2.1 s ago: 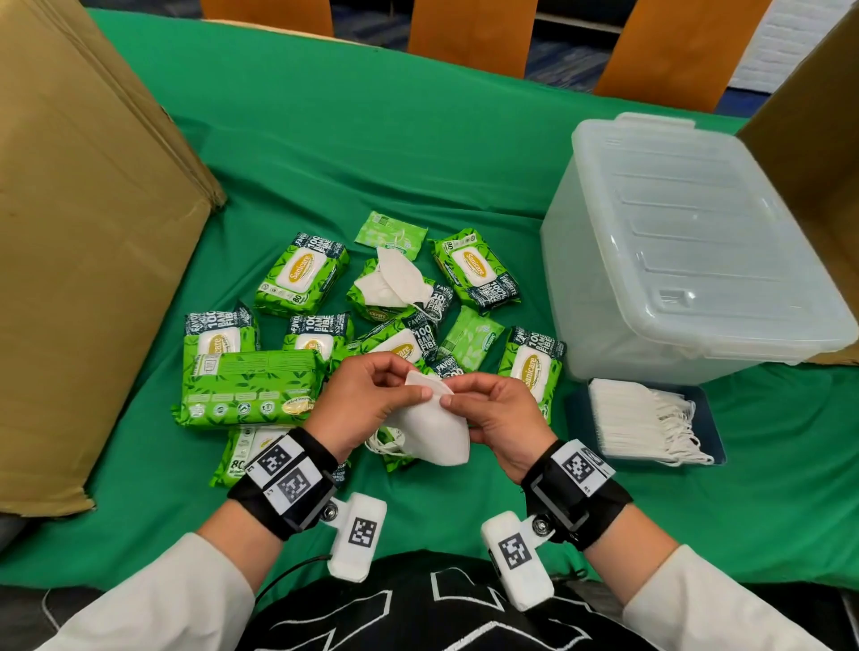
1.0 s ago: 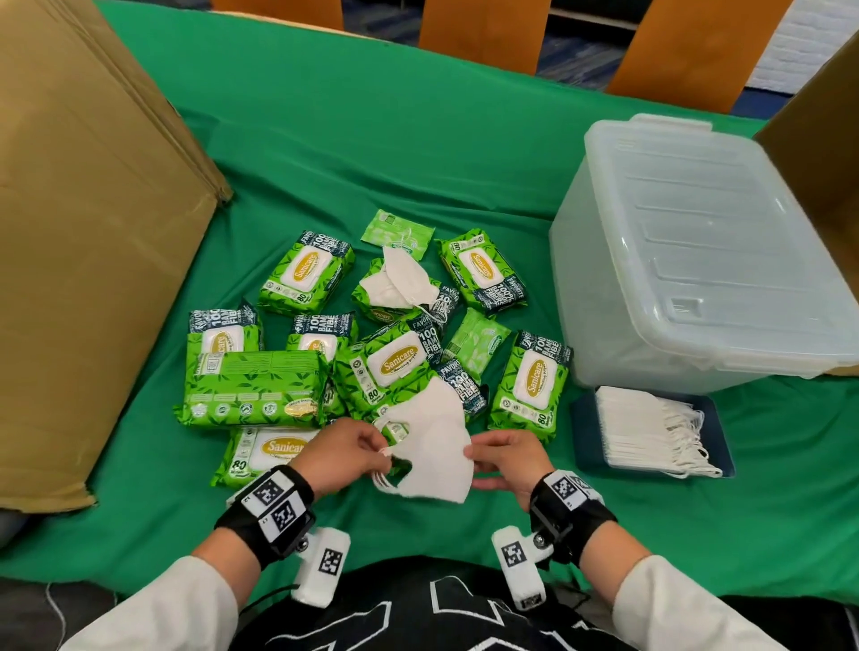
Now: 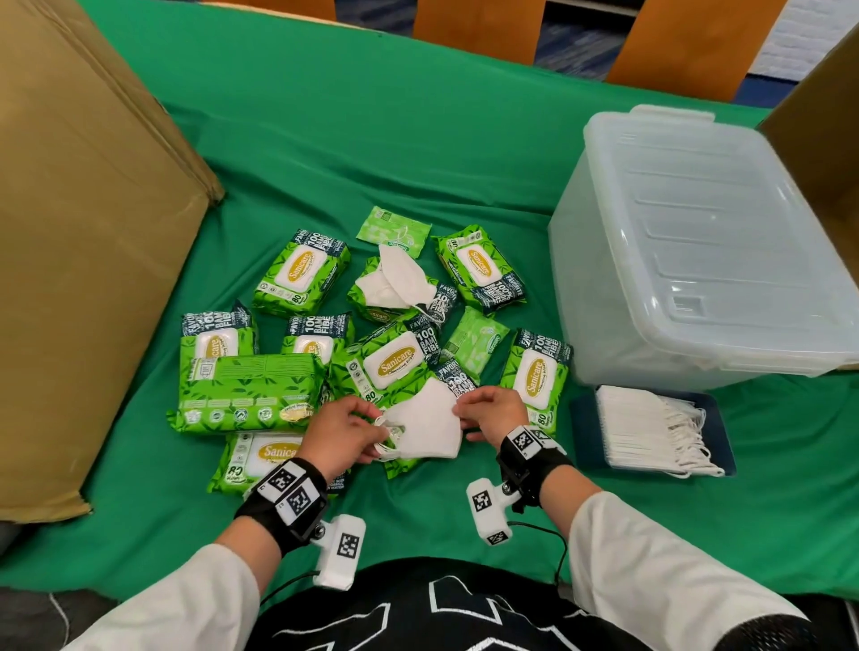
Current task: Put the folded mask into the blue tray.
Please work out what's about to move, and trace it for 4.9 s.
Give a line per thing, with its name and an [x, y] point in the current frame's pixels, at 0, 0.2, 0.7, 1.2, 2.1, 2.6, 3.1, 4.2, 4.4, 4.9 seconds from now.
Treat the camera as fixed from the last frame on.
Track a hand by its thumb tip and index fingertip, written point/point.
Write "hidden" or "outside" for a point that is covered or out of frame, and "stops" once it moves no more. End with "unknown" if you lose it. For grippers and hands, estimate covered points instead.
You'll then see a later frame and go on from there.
long white folded mask: [405, 274] [405, 274] [405, 274] [405, 274] [403, 269] [401, 262] [478, 332] [614, 391] [652, 381] [653, 412]
left hand: [384, 434]/[376, 420] [379, 439]/[370, 420] [385, 437]/[374, 412] [384, 445]/[378, 447] [400, 292]/[405, 279] [398, 286]/[380, 273] [471, 334]/[473, 331] [610, 389]/[600, 376] [645, 402]/[631, 392] [630, 413]/[627, 410]
right hand: [454, 410]/[460, 405] [454, 411]/[461, 406] [452, 403]/[462, 401] [434, 435]/[430, 403] [418, 283]/[422, 288] [447, 302]/[453, 279] [577, 404]/[570, 407] [640, 482]/[636, 421] [642, 480]/[635, 417] [655, 464]/[643, 411]

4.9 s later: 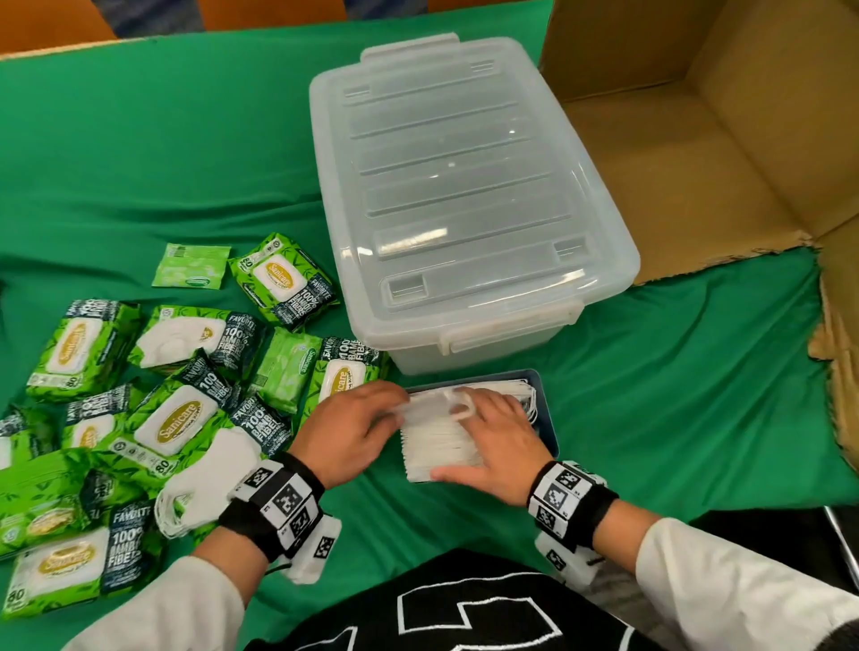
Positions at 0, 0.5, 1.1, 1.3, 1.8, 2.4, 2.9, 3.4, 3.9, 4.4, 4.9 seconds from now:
long white folded mask: [429, 407] [455, 445] [451, 453] [448, 458] [444, 459] [445, 460] [441, 457] [178, 420] [161, 479] [233, 540] [246, 541]
bundle of long white masks: hidden hidden hidden hidden hidden [457, 387] [468, 379] [385, 429] [285, 477] [249, 539] [261, 539]
left hand: [399, 418]/[407, 411] [424, 449]/[434, 439] [422, 452]/[426, 444] [417, 455]/[426, 446] [415, 450]/[425, 444] [415, 449]/[426, 439] [407, 449]/[413, 441] [181, 416]/[208, 390] [163, 471]/[198, 451] [230, 573]/[245, 531] [277, 560]/[298, 452]
right hand: [436, 465]/[445, 399] [509, 406]/[480, 367] [511, 409]/[483, 363] [506, 415]/[486, 366] [496, 381]/[475, 370] [504, 381]/[483, 368] [527, 384]/[507, 364] [447, 408]/[432, 373] [335, 439]/[312, 417] [294, 480]/[300, 448] [291, 492]/[280, 457]

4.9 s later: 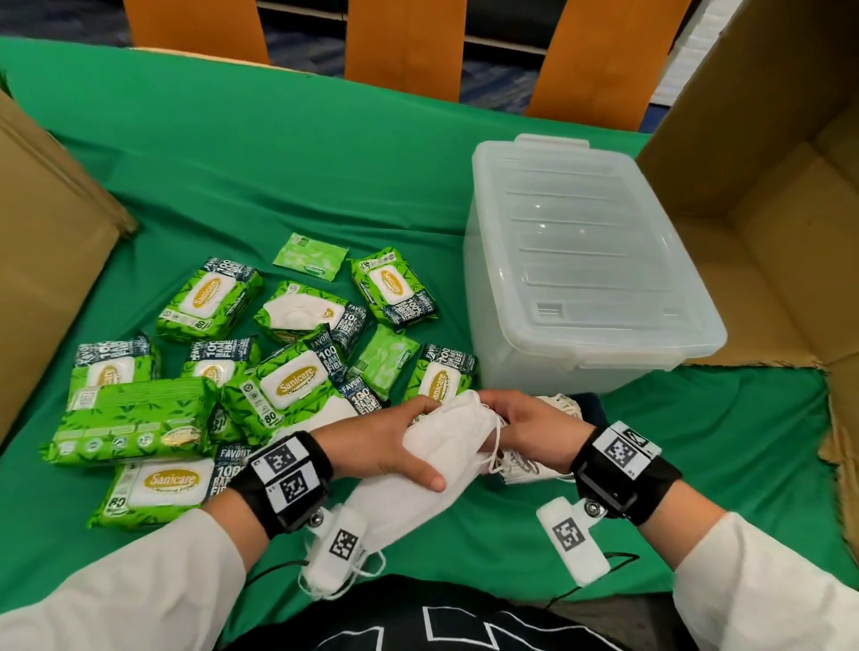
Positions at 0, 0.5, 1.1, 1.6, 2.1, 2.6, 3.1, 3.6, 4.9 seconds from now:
long white folded mask: [419, 472] [431, 489] [422, 497] [402, 504] [406, 487] [402, 474] [410, 473] [435, 455] [456, 381]
bundle of long white masks: [423, 477] [434, 492] [424, 499] [405, 506] [409, 490] [404, 476] [412, 475] [436, 456] [459, 386]
left hand: [446, 492]/[449, 417] [430, 526]/[459, 473] [423, 525]/[446, 480] [391, 538]/[402, 486] [384, 520]/[417, 471] [383, 506]/[413, 471] [403, 510]/[429, 469] [446, 476]/[470, 442] [382, 431]/[380, 434]
right hand: [464, 440]/[445, 414] [494, 430]/[483, 425] [446, 465]/[459, 420] [487, 439]/[482, 440] [461, 466]/[475, 468] [485, 427]/[492, 420] [485, 397]/[484, 374] [436, 382]/[418, 385] [473, 340]/[476, 316]

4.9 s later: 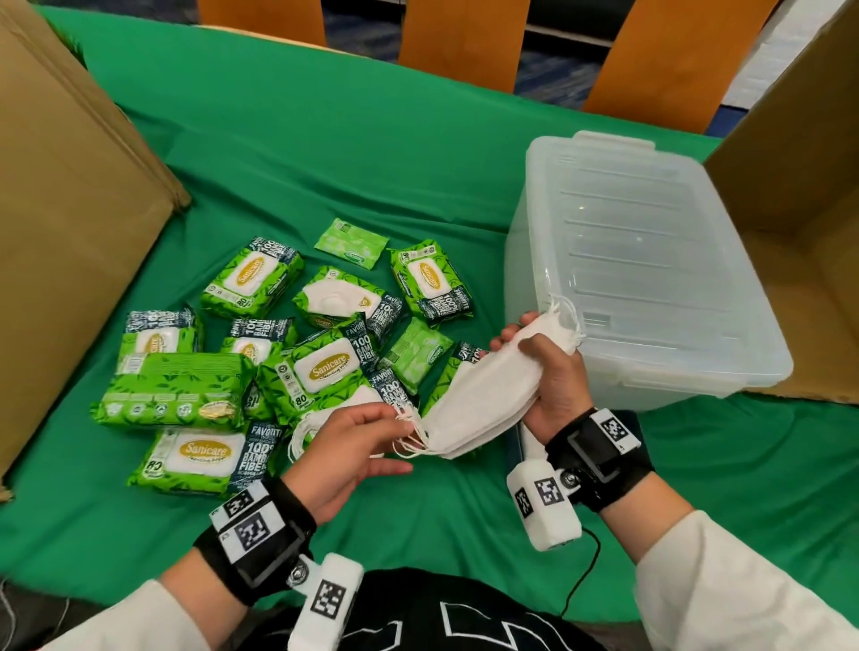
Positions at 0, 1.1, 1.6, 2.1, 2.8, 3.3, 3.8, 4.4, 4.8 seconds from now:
long white folded mask: [493, 387] [471, 454] [461, 439] [460, 457] [468, 441] [477, 442] [468, 452] [478, 446] [496, 465]
bundle of long white masks: [495, 392] [473, 458] [464, 443] [463, 460] [470, 444] [479, 445] [471, 454] [479, 448] [497, 466]
left hand: [412, 429]/[410, 432] [394, 411]/[441, 447] [456, 454]/[441, 429] [479, 453]/[473, 425] [415, 465]/[437, 454] [442, 450]/[457, 432] [453, 490]/[472, 468] [459, 493]/[478, 467] [478, 511]/[493, 448]
right hand: [514, 346]/[520, 321] [499, 398]/[494, 390] [495, 390]/[494, 382] [485, 398]/[482, 389] [493, 384]/[492, 376] [494, 381]/[490, 369] [475, 396]/[460, 379] [471, 413]/[461, 400] [506, 387]/[495, 393]

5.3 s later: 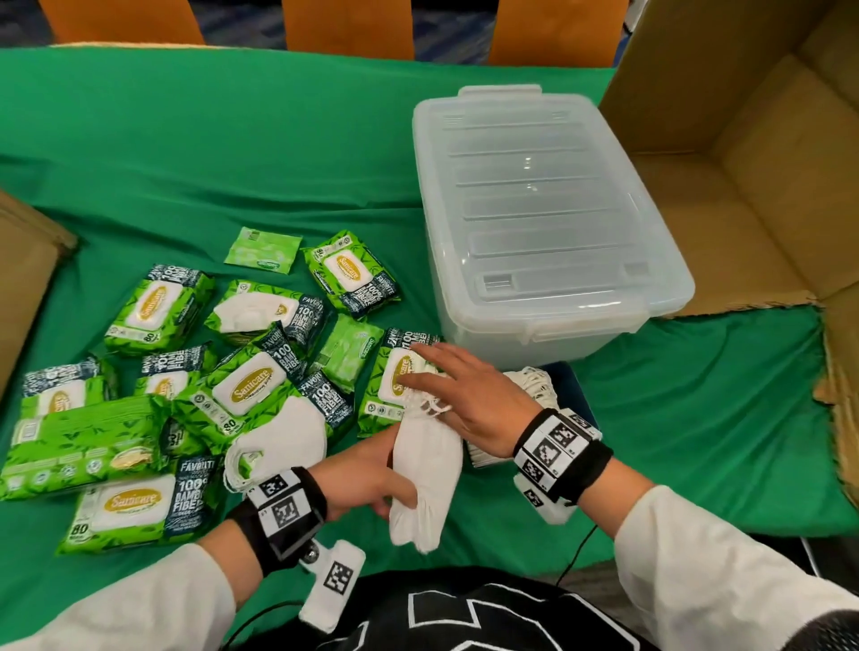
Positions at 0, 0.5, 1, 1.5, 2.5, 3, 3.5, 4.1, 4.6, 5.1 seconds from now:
long white folded mask: [427, 470] [409, 402] hidden hidden hidden hidden hidden hidden hidden hidden
bundle of long white masks: [428, 470] [409, 402] [422, 363] [476, 350] [503, 382] [516, 383] [536, 390] [542, 388] [523, 386] [528, 385]
blue tray of white masks: [530, 409] [530, 409] [530, 409] [524, 417] [529, 430] [529, 434] [526, 436] [527, 440] [518, 436] [518, 436]
left hand: [410, 498]/[433, 440] [408, 436]/[412, 368] [418, 399]/[411, 347] [470, 382]/[460, 342] [474, 413]/[470, 370] [479, 422]/[478, 386] [512, 396]/[518, 369] [515, 392]/[526, 361] [507, 397]/[509, 371] [504, 395]/[508, 374]
right hand: [433, 409]/[403, 372] [441, 440]/[414, 385] [510, 481]/[487, 378] [514, 469]/[471, 398] [524, 475]/[479, 416] [531, 484]/[483, 419] [523, 485]/[484, 421] [527, 487]/[499, 421] [535, 395]/[516, 356] [545, 389]/[561, 403]

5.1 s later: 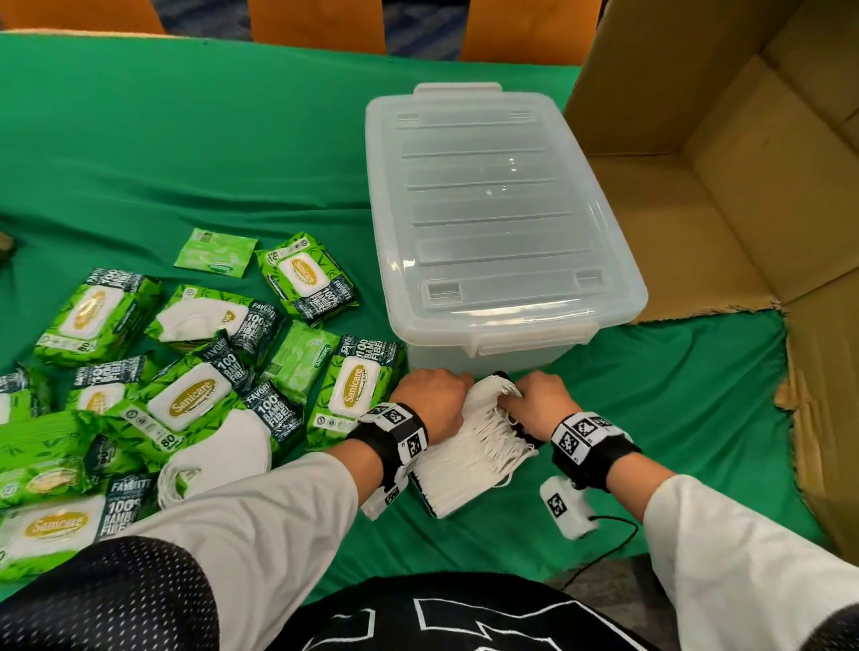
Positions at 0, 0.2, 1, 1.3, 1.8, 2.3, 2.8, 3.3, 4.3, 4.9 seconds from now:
blue tray of white masks: [470, 448] [470, 448] [470, 448] [464, 448] [450, 446] [450, 446] [452, 445] [445, 442] stops
crumpled white mask: [193, 319] [193, 319] [193, 319] [193, 319] [193, 319] [193, 319] [193, 319] [193, 319] [194, 319] [200, 345]
left hand: [456, 408]/[463, 385] [474, 404]/[470, 385] [486, 398]/[482, 387] [412, 431]/[393, 422] [396, 411]/[399, 407] [422, 448]/[409, 404] [413, 486]/[405, 406] [240, 429]/[238, 422] [153, 346]/[160, 316] [155, 359]/[156, 353]
right hand: [501, 399]/[517, 414] [501, 396]/[508, 408] [482, 415]/[484, 426] [465, 408]/[475, 418] [463, 419]/[452, 435] [469, 402]/[447, 426] [478, 407]/[470, 425] [335, 405]/[331, 407] [255, 452]/[270, 440] [247, 362]/[250, 380]

